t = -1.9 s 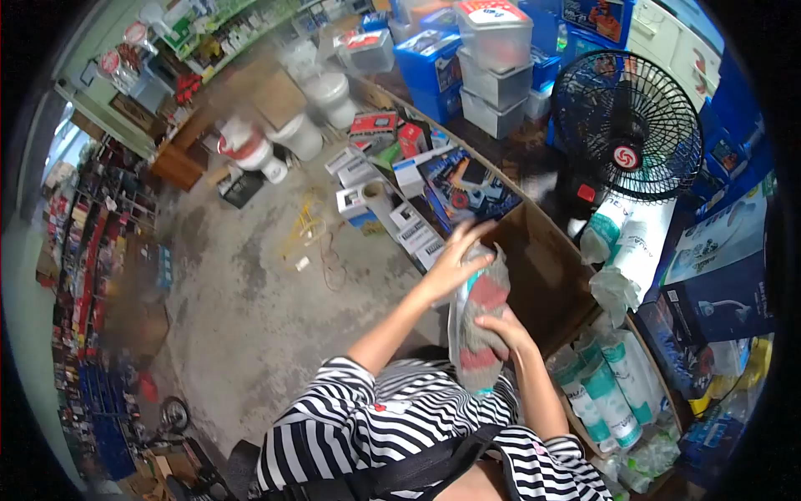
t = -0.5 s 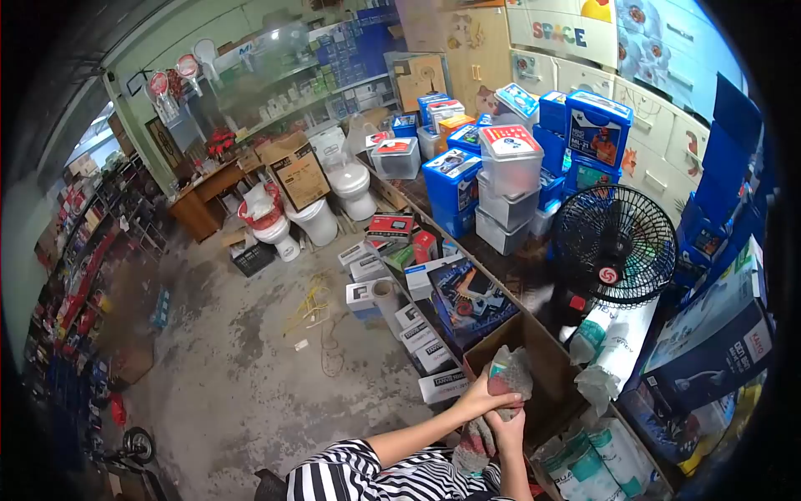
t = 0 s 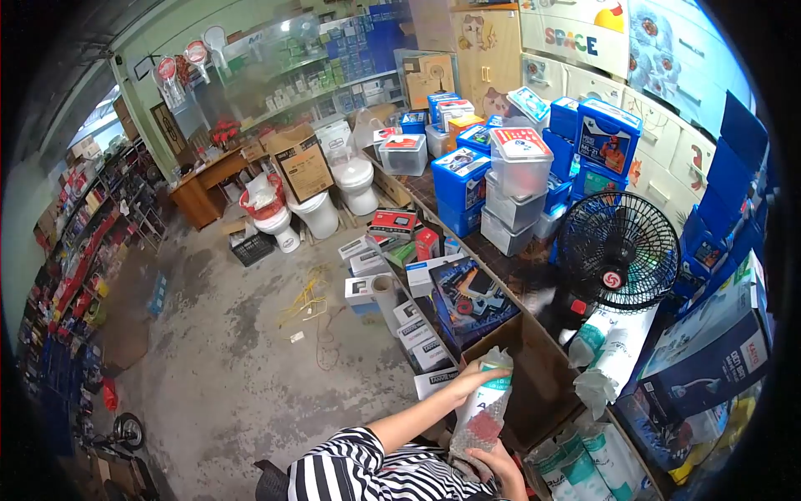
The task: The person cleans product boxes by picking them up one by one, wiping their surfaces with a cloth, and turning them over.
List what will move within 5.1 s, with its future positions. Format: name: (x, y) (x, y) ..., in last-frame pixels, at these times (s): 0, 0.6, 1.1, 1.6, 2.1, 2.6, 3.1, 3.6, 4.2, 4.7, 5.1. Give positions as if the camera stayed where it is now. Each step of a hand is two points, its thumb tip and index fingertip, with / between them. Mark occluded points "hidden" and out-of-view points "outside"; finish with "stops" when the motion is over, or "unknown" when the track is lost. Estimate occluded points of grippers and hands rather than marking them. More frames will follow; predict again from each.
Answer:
grey and red cleaning cloth: (479, 436) (482, 411) (474, 449) (485, 438) (487, 445) (516, 465) outside hidden outside outside (482, 496)
wrapped white and teal filter cartridge: (484, 406) (479, 417) (482, 412) (496, 424) (499, 412) (527, 424) outside (590, 486) stops
left hand: (508, 371)/(508, 368) (493, 374)/(499, 365) (494, 375)/(495, 372) (518, 402)/(522, 387) (527, 358)/(502, 300) outside (612, 458)/(648, 449) (531, 415)/(541, 395) (481, 406)/(485, 394) (455, 314)/(449, 324) (460, 310)/(454, 320)
right hand: (466, 452)/(469, 434) (484, 404)/(490, 382) (464, 462)/(468, 441) (479, 440)/(493, 416) (471, 459)/(482, 442) (493, 479)/(512, 458) outside unknown

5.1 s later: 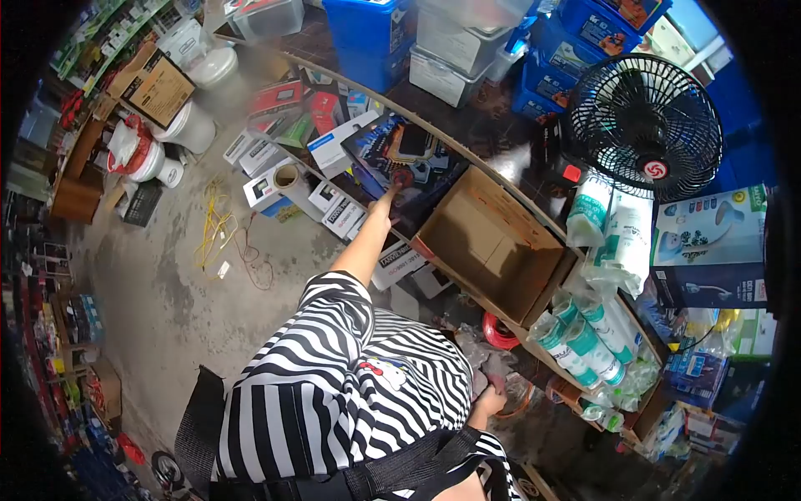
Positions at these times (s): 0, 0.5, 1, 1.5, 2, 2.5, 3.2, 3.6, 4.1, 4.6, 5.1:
grey and red cleaning cloth: (492, 380) (490, 346) (496, 284) (419, 252) (389, 300) (421, 221) (450, 235) (447, 275) (499, 249) (492, 255) (495, 262)
blue KNEKKO product box: (404, 158) (404, 163) (415, 257) (424, 274) (426, 265) (426, 274) (417, 275) (426, 269) (428, 269) (432, 239) (439, 242)
left hand: (396, 183)/(389, 194) (396, 191)/(393, 191) (395, 307)/(393, 302) (415, 328)/(407, 321) (413, 332)/(404, 311) (372, 302)/(399, 304) (370, 303)/(399, 304) (374, 300)/(401, 303) (404, 312)/(404, 303) (396, 305)/(377, 269) (399, 292)/(376, 259)
right hand: (495, 383)/(497, 386) (491, 359)/(493, 351) (525, 277)/(512, 266) (432, 257)/(425, 238) (401, 317)/(382, 310) (412, 248)/(398, 225) (449, 250)/(438, 230) (458, 294)/(438, 281) (495, 221)/(483, 225) (507, 222)/(488, 238) (521, 228)/(497, 229)

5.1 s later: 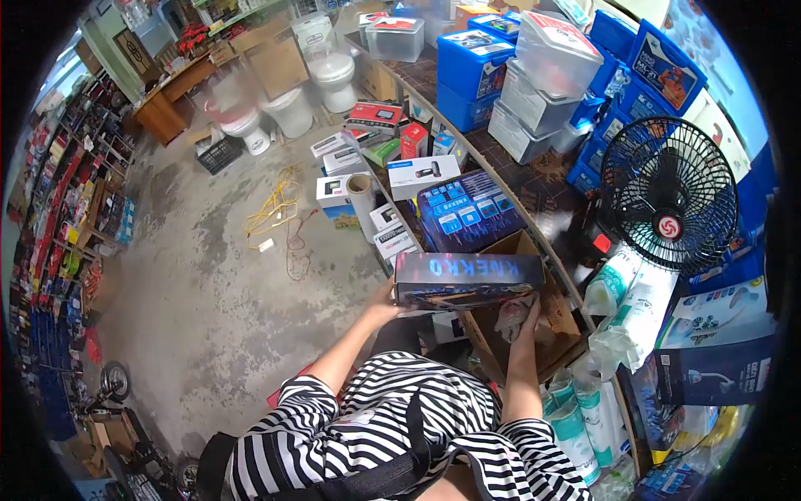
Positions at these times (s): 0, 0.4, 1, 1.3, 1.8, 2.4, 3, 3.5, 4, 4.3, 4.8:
grey and red cleaning cloth: (512, 318) (505, 333) (496, 359) (526, 314) (433, 301) (426, 291) (488, 280) (479, 316) (450, 296) (460, 324) (508, 351)
blue KNEKKO product box: (468, 279) (463, 289) (436, 318) (448, 326) (454, 321) (452, 321) (447, 319) (450, 313) (453, 320) (458, 318) (461, 319)
left hand: (415, 310)/(408, 273) (402, 304)/(402, 281) (386, 289)/(397, 293) (394, 316)/(399, 292) (406, 315)/(404, 305) (380, 300)/(396, 300) (403, 300)/(416, 308) (421, 317)/(419, 315) (393, 298)/(411, 309) (421, 312)/(425, 315) (429, 313)/(427, 308)
right hand: (546, 293)/(524, 288) (533, 302)/(521, 301) (515, 304)/(508, 293) (524, 311)/(540, 307) (428, 330)/(422, 300) (420, 323)/(412, 301) (472, 287)/(474, 265) (479, 337)/(471, 310) (438, 318)/(431, 291) (457, 355)/(445, 328) (522, 326)/(527, 324)

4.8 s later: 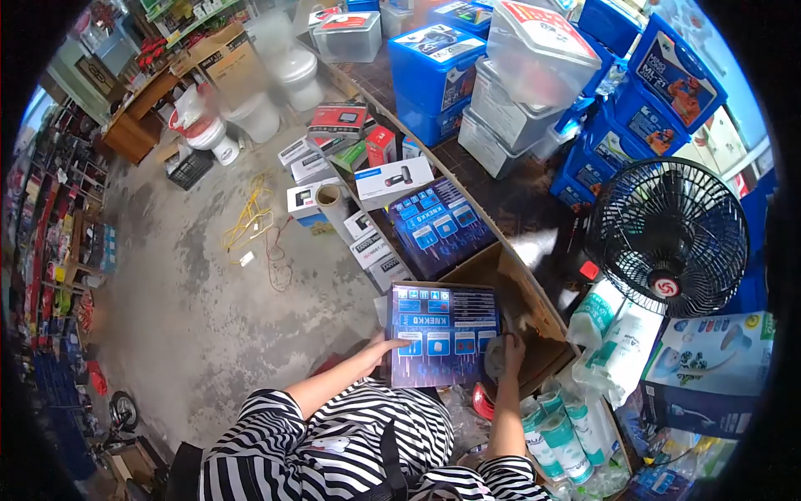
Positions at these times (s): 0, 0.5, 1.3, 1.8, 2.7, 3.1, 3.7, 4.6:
grey and red cleaning cloth: (496, 359) (492, 355) (380, 349) (373, 365) (370, 327) (375, 334) (384, 357) (448, 387)
blue KNEKKO product box: (444, 334) (405, 287) (318, 242) (350, 235) (380, 268) (382, 275) stops
blue KNEKKO product box: (441, 225) (441, 225) (441, 225) (441, 225) (441, 225) (441, 225) (441, 225) (428, 239)
left hand: (408, 343)/(407, 334) (364, 298)/(362, 296) (296, 277)/(319, 278) (320, 266)/(331, 272) (344, 266)/(346, 261) (369, 246)/(373, 247) (415, 227)/(417, 237) (382, 236)/(389, 244)
right hand: (508, 335)/(513, 330) (498, 338)/(503, 322) (391, 316)/(379, 336) (377, 335)/(373, 340) (387, 312)/(387, 314) (392, 319)/(398, 319) (405, 348)/(407, 349) (476, 376)/(474, 367)

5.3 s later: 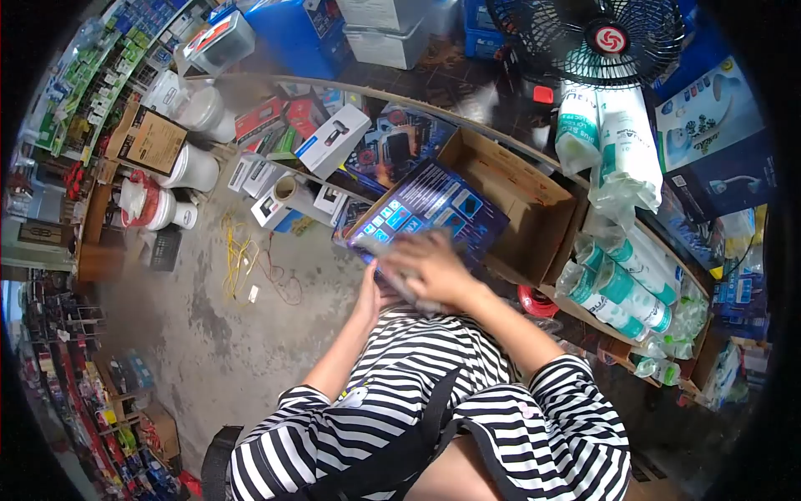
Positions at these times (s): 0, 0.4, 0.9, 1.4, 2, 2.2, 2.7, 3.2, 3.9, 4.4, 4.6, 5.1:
grey and red cleaning cloth: (411, 266) (422, 192) (441, 171) (419, 201) (452, 219) (494, 201) (489, 225) (504, 251) (506, 232) (507, 217) (507, 212) (503, 190)
blue KNEKKO product box: (428, 223) (417, 236) (414, 235) (425, 230) (423, 227) (423, 227) (418, 226) (429, 210) (475, 257) (434, 232) (426, 230) (425, 237)
left hand: (371, 260)/(393, 265) (356, 255)/(387, 256) (397, 264)/(393, 263) (392, 257)/(397, 261) (361, 247)/(390, 255) (365, 245)/(388, 251) (393, 253)/(392, 255) (404, 260)/(387, 236) (400, 268)/(418, 237) (362, 229)/(384, 224) (368, 242)/(380, 239) (372, 249)/(381, 249)
right hand: (411, 278)/(389, 257) (412, 215)/(404, 197) (440, 173)/(431, 154) (418, 222)/(399, 205) (452, 251)/(431, 231) (480, 203)/(471, 181) (480, 237)/(465, 212) (513, 209)/(500, 220) (524, 197)/(497, 193) (501, 181)/(483, 178) (510, 193)/(524, 189) (536, 163)/(537, 162)

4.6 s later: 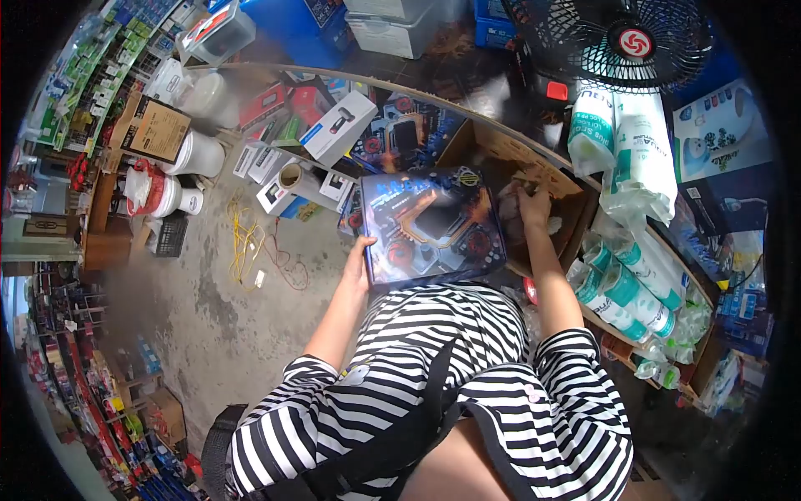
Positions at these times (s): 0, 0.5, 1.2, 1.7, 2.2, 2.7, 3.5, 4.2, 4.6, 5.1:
grey and red cleaning cloth: (516, 207) (512, 187) (444, 190) (452, 231) (423, 238) (464, 191) (455, 197) (512, 203) (473, 220) (415, 277)
blue KNEKKO product box: (432, 225) (431, 232) (428, 233) (434, 232) (434, 236) (429, 236) (433, 233) (439, 226) (393, 237) (352, 253)
left hand: (372, 236)/(385, 232) (376, 242)/(386, 241) (375, 236)/(395, 236) (391, 243)/(402, 241) (369, 234)/(397, 236) (386, 240)/(397, 238) (379, 231)/(397, 232) (389, 239)/(398, 239) (334, 248)/(345, 247) (296, 250)/(307, 253)
right hand: (519, 188)/(534, 184) (547, 161)/(548, 159) (430, 203)/(433, 178) (456, 264)/(439, 232) (415, 275)/(393, 242) (451, 204)/(447, 176) (434, 219)/(426, 183) (502, 191)/(504, 188) (462, 206)/(463, 205) (403, 251)/(397, 255)

